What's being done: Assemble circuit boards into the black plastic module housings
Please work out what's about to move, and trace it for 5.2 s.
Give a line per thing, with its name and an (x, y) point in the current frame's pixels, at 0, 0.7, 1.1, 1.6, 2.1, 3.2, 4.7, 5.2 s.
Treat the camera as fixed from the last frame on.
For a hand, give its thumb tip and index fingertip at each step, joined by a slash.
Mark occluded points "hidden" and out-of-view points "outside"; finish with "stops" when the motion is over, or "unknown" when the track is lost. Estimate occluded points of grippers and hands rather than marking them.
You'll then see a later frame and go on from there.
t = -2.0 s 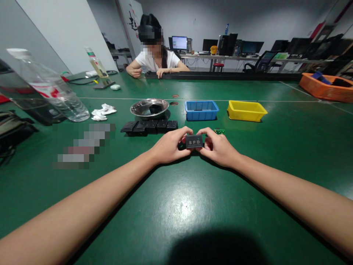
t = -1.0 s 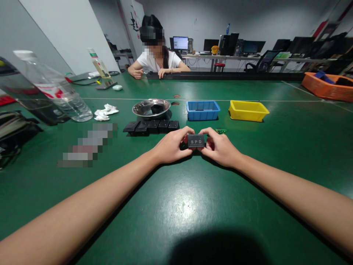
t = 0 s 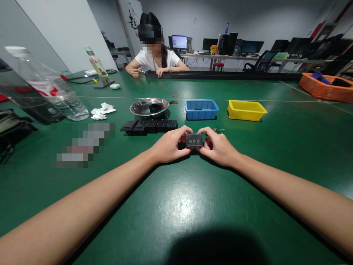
right hand: (199, 149)/(197, 139) (197, 148)/(194, 134) (198, 148)/(195, 136) (198, 147)/(196, 136) (198, 147)/(196, 137) (196, 148)/(195, 138) (198, 146)/(196, 137) (224, 126)/(224, 126)

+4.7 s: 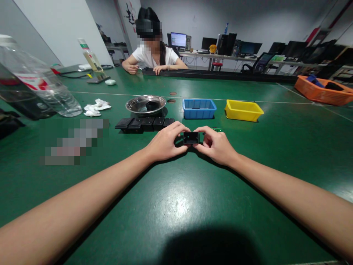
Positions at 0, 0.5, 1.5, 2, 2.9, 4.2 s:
flat black plastic cover: hidden (209, 135) (209, 135) (209, 134) (209, 129) (196, 138)
left hand: (188, 145)/(190, 136) (187, 143)/(186, 135) (188, 143)/(187, 136) (188, 144)/(187, 136) (187, 141)/(187, 126) (193, 146)/(191, 135)
right hand: (195, 145)/(193, 136) (222, 126)/(222, 125) (217, 128)/(218, 130) (211, 138)/(209, 136) (211, 131)/(209, 126) (199, 146)/(199, 134)

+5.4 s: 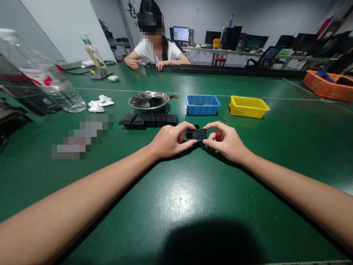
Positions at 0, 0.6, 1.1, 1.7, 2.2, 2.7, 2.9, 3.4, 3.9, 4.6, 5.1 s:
flat black plastic cover: (200, 135) (199, 135) (199, 135) (199, 135) (199, 134) (195, 131) (195, 130) (195, 129) (199, 136) stops
left hand: (195, 142)/(194, 132) (195, 142)/(194, 132) (195, 142)/(194, 132) (195, 142)/(194, 132) (195, 141)/(193, 131) (192, 138)/(190, 129) (190, 138)/(189, 129) (192, 135)/(191, 128) (196, 143)/(196, 134) (199, 145)/(197, 134) (197, 142)/(196, 137)
right hand: (202, 143)/(203, 131) (202, 142)/(203, 131) (202, 142)/(202, 131) (202, 142)/(202, 131) (203, 142)/(203, 130) (203, 139)/(201, 127) (203, 139)/(200, 127) (203, 140)/(200, 126) (201, 143)/(200, 134) (205, 138)/(201, 131) (204, 140)/(203, 138)

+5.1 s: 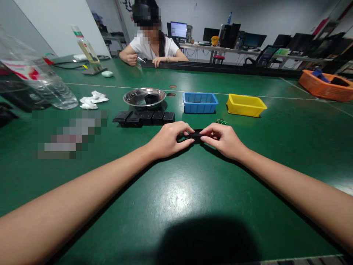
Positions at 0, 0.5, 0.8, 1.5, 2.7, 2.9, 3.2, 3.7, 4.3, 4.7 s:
flat black plastic cover: (196, 136) (202, 129) (202, 132) (198, 136) (197, 137) (197, 137) (197, 143) (196, 137) stops
left hand: (194, 141)/(193, 136) (190, 135)/(189, 128) (185, 131)/(186, 122) (195, 144)/(193, 134) (196, 139)/(191, 146) (195, 136)/(187, 149) (196, 138)/(190, 147) (195, 134)/(188, 144) (194, 135)/(187, 142) (194, 134)/(186, 140)
right hand: (201, 139)/(200, 137) (207, 128)/(207, 132) (204, 128)/(205, 130) (200, 137)/(200, 129) (198, 138)/(199, 139) (200, 137)/(201, 142) (202, 140)/(205, 148) (199, 143)/(198, 133) stops

